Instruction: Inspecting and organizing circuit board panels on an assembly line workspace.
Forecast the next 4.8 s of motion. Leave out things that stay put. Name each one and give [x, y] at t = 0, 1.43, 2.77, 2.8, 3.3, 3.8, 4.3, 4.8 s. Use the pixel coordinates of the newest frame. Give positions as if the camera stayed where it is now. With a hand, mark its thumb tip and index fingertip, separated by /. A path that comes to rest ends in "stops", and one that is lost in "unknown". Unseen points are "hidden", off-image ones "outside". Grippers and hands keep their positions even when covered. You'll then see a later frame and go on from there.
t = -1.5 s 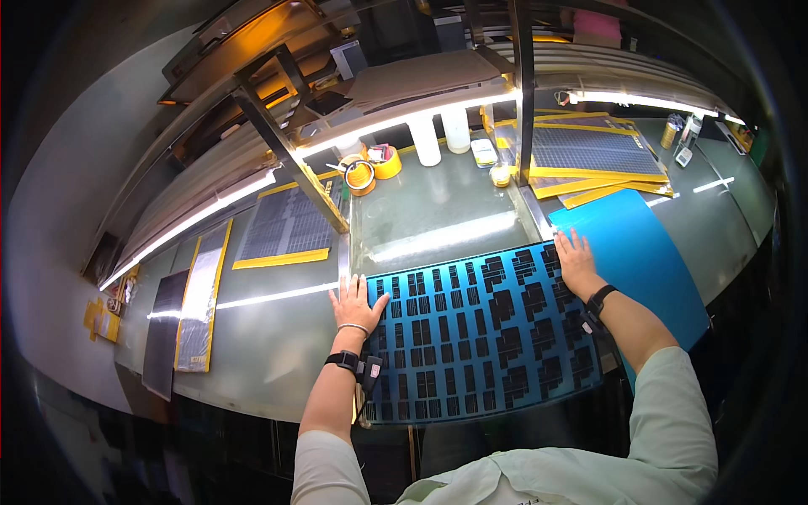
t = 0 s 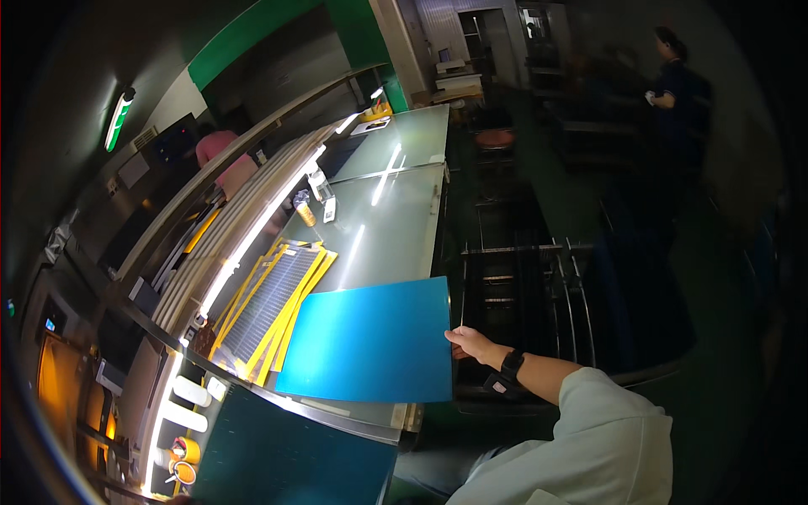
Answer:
transparent film with black circuit patterns: hidden [378, 367] [296, 427] [303, 436] [357, 499] [347, 498] [341, 490] [337, 500]
blue panel: [290, 454] [382, 360] [387, 327] stops
blue panel: [369, 341] [337, 498] stops
left hand: [206, 504]/[198, 501] [367, 414]/[397, 386] [301, 478]/[317, 449] [285, 500]/[298, 469] outside outside outside outside
right hand: [444, 335]/[446, 342] [464, 432]/[453, 419] [435, 368]/[411, 379] [434, 383]/[412, 394] [442, 436]/[432, 415] [428, 435]/[430, 434] [430, 427]/[436, 422] [436, 415]/[440, 413]

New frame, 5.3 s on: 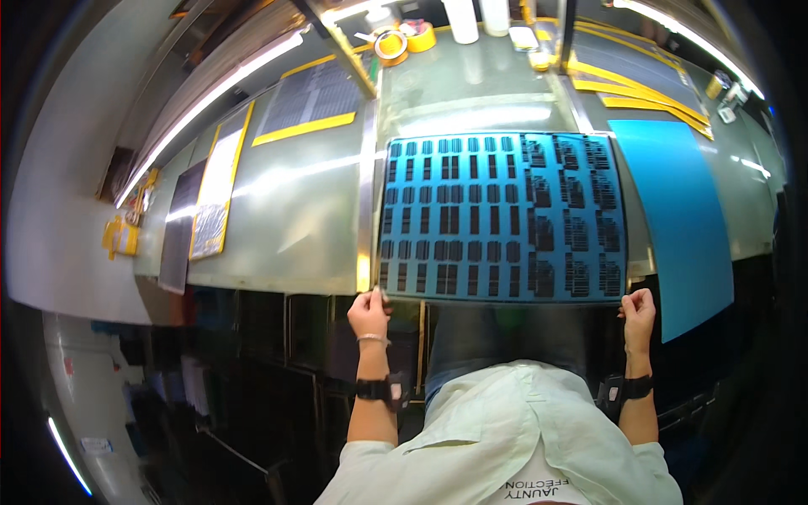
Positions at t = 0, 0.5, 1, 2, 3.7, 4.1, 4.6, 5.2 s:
blue panel: [682, 217] [682, 217] [682, 217] [682, 217] [682, 217] [676, 213] [629, 217] [617, 204]
left hand: [376, 288]/[383, 298] [371, 306]/[377, 314] [389, 272]/[371, 250] [391, 175]/[359, 168] [551, 276]/[555, 273] [585, 297]/[588, 301] [534, 268]/[541, 276] [495, 244]/[504, 251]
right hand: [624, 295]/[629, 300] [597, 173]/[596, 157] [595, 163]/[593, 141] [625, 322]/[627, 295] [678, 70]/[678, 67] [694, 298]/[690, 304] [666, 328]/[652, 319] [667, 267]/[654, 262]

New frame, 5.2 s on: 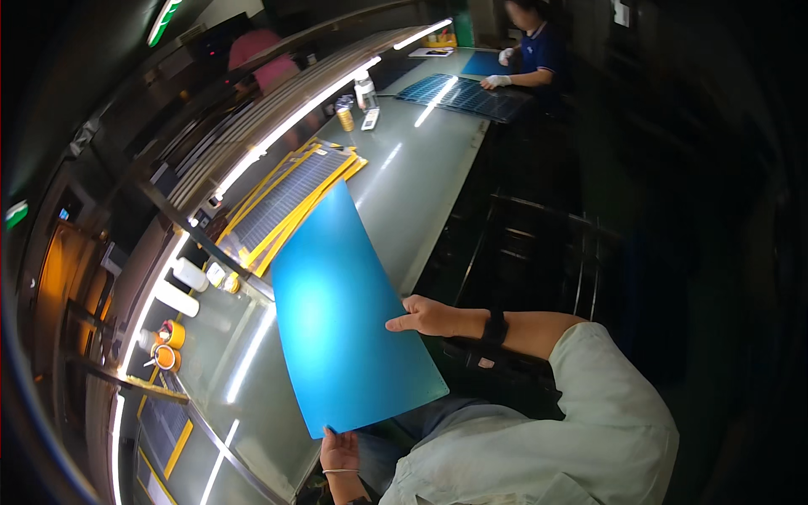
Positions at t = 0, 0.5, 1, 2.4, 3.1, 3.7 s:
blue panel: [347, 316] [641, 204] [622, 260] [589, 262] [580, 255] hidden
left hand: [319, 425]/[330, 421] [426, 387]/[422, 369] [422, 397]/[412, 385] [417, 397]/[408, 384] [415, 395]/[407, 383] [393, 419]/[388, 403]
right hand: [392, 322]/[387, 328] [677, 260]/[673, 249] [632, 282]/[637, 286] [598, 274]/[601, 276] [585, 259]/[589, 262] [525, 314]/[521, 312]

